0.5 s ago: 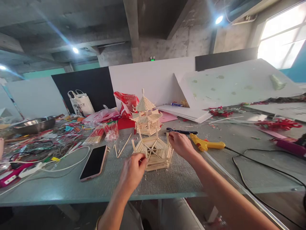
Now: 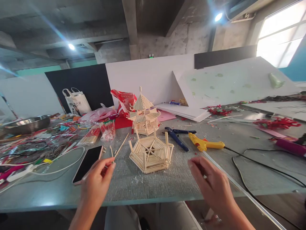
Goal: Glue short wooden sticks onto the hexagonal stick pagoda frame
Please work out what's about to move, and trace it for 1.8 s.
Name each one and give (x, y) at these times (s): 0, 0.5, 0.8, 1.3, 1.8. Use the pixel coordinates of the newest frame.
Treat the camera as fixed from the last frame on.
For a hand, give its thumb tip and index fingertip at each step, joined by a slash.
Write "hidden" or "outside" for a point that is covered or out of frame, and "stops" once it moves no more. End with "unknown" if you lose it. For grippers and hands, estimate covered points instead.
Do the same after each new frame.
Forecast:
left hand: (115, 165)/(115, 162) (118, 176)/(114, 186) (116, 177)/(108, 192) stops
right hand: (191, 164)/(192, 168) (186, 172)/(200, 186) (183, 170)/(199, 183) (185, 169)/(201, 183) (185, 166)/(197, 183)

